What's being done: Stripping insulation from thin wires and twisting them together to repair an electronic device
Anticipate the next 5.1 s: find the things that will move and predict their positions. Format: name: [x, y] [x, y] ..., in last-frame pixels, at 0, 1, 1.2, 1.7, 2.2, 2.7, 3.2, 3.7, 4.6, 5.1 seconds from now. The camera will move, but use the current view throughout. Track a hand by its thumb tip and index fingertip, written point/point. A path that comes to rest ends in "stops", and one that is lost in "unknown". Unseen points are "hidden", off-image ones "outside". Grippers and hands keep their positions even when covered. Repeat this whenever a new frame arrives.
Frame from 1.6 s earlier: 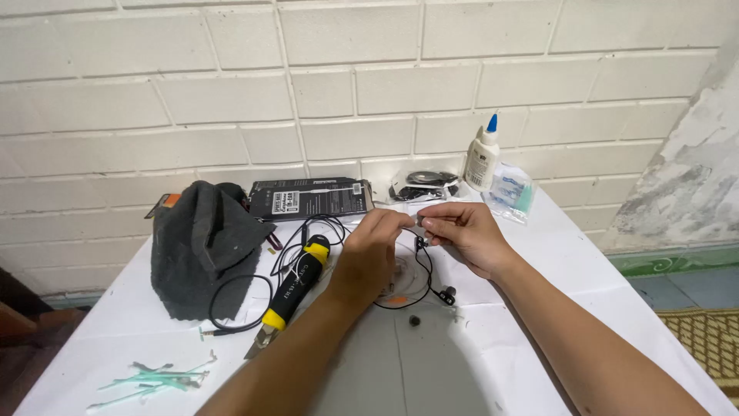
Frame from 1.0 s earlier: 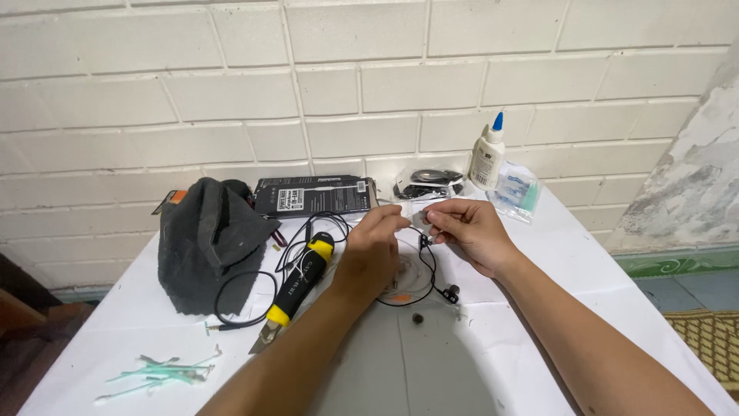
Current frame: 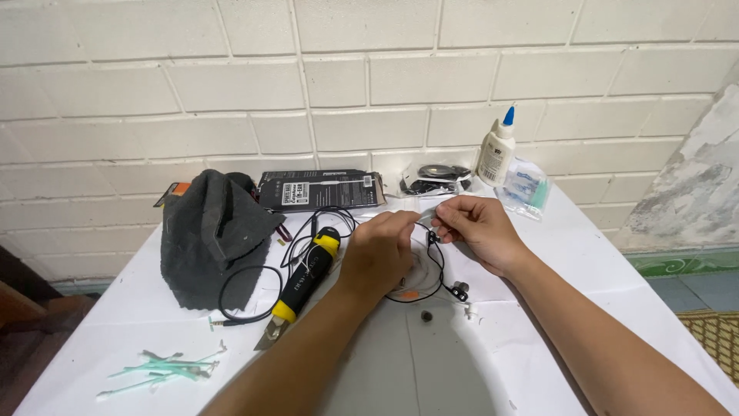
right hand: [437, 207]/[433, 214] [436, 207]/[431, 212] [437, 209]/[432, 213] [432, 222]/[428, 211] [435, 217]/[433, 209] [434, 218]/[432, 211] [438, 212]/[431, 207] stops

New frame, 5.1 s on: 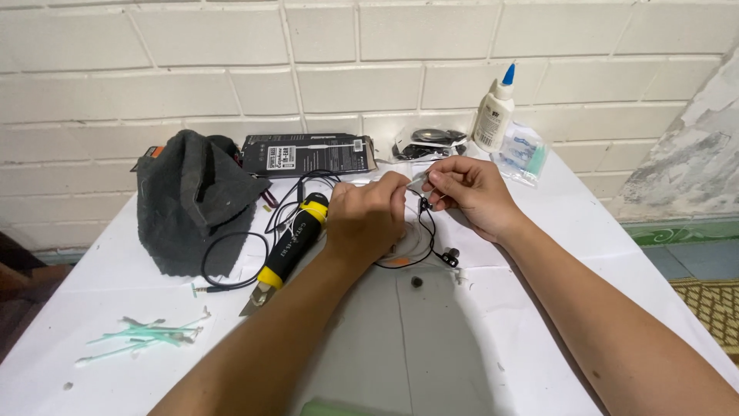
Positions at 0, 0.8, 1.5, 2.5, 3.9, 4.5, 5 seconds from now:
mint-green cotton swab: [411, 184] [413, 188] [410, 186] [410, 185] [419, 187] [420, 185] [430, 180]
small dark silicone ear tip: [427, 176] [429, 176] [425, 177] [418, 176] [461, 215] [452, 189] [445, 168]
left hand: [402, 187]/[400, 190] [407, 190]/[403, 194] [404, 192]/[402, 193] [404, 193]/[400, 190] [414, 186]/[403, 190] [411, 187]/[409, 187] [414, 189]/[422, 185]
right hand: [430, 173]/[426, 172] [430, 173]/[426, 172] [426, 178]/[425, 171] [423, 178]/[421, 171] [455, 140]/[433, 182] [451, 194]/[453, 182] [453, 168]/[448, 162]

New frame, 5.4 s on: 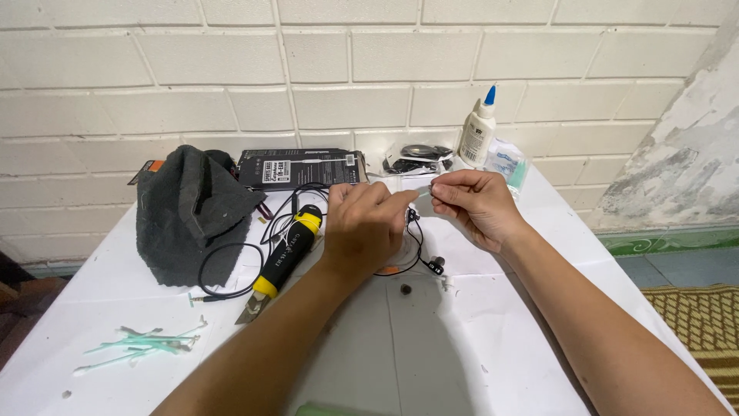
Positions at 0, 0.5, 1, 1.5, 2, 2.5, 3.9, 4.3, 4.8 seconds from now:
mint-green cotton swab: [419, 194] [418, 192] [413, 198] [401, 193] [398, 196] [416, 200] [410, 206] [407, 198] [408, 204]
small dark silicone ear tip: [432, 187] [434, 185] [427, 198] [425, 198] [427, 193] [425, 201] [430, 209] [416, 199] [416, 198]
left hand: [403, 203]/[410, 200] [401, 200]/[409, 196] [402, 204]/[404, 205] [392, 201]/[396, 189] [387, 201]/[391, 195] [397, 210]/[404, 203] [398, 209]/[399, 203] [399, 208]/[396, 203] [399, 205]/[392, 208]
right hand: [436, 188]/[436, 183] [438, 183]/[435, 188] [435, 200]/[431, 193] [429, 201]/[428, 192] [438, 195]/[431, 187] [431, 204]/[426, 198] [436, 219]/[427, 205] [420, 207]/[414, 197] [422, 198]/[408, 198]

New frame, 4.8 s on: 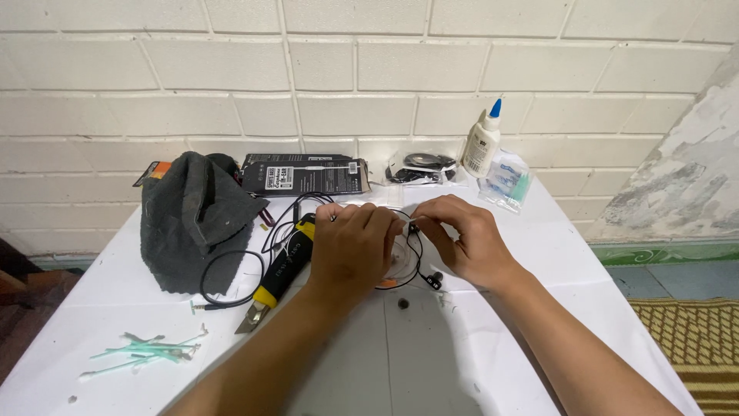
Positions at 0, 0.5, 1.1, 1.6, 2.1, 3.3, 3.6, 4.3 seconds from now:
small dark silicone ear tip: [415, 218] [418, 215] [419, 212] [442, 240] [432, 224] stops
left hand: [398, 223]/[391, 224] [393, 220]/[395, 215] [398, 221]/[394, 220] [397, 230]/[399, 219] [402, 233]/[404, 225] [407, 238]/[412, 231] stops
right hand: [421, 218]/[407, 217] [424, 211]/[409, 216] [424, 211]/[409, 219] [442, 247]/[436, 234] [437, 231]/[432, 218] [438, 230]/[434, 211] [439, 229]/[436, 203] [437, 229]/[435, 203]

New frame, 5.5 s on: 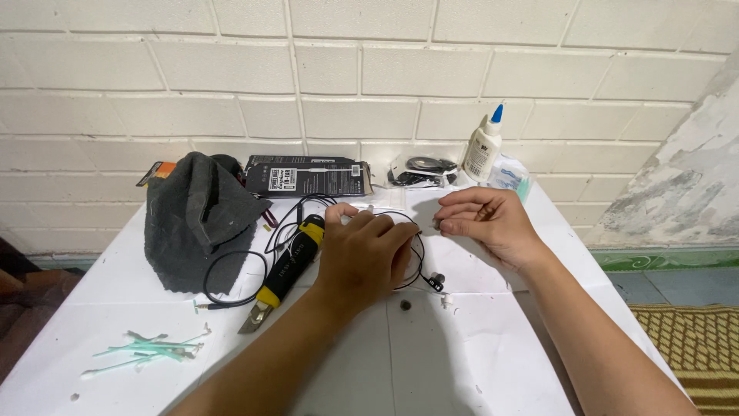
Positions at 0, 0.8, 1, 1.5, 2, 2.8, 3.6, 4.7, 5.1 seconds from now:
right hand: [445, 229]/[444, 202] [441, 229]/[439, 204] [441, 223]/[440, 202] [436, 222]/[436, 203] [437, 229]/[436, 202] [437, 226]/[433, 213] [442, 220]/[441, 209] [431, 222]/[426, 228] [430, 215]/[433, 235]

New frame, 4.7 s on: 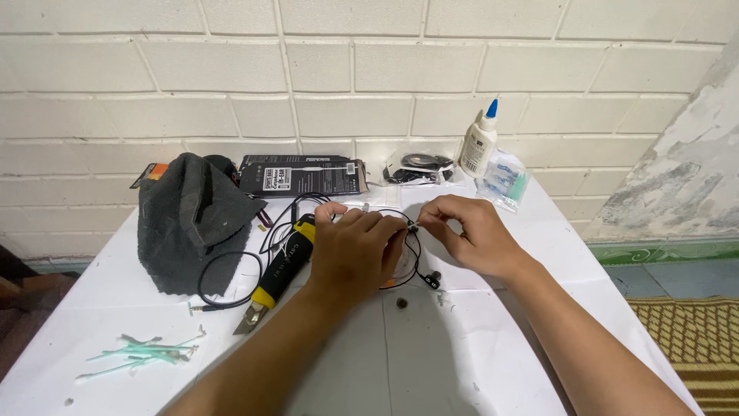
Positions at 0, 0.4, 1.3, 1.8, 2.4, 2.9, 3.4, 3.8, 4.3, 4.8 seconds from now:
small dark silicone ear tip: [419, 223] [422, 224] hidden hidden hidden hidden [436, 232] [428, 223] [421, 228] [420, 230]
right hand: [427, 219]/[421, 225] [425, 212]/[429, 232] [421, 220]/[439, 250] [416, 233]/[416, 235] [417, 220]/[429, 247] [416, 231]/[409, 236] [439, 243]/[427, 225] [432, 228]/[426, 213] [426, 232]/[422, 217] [423, 228]/[421, 219]

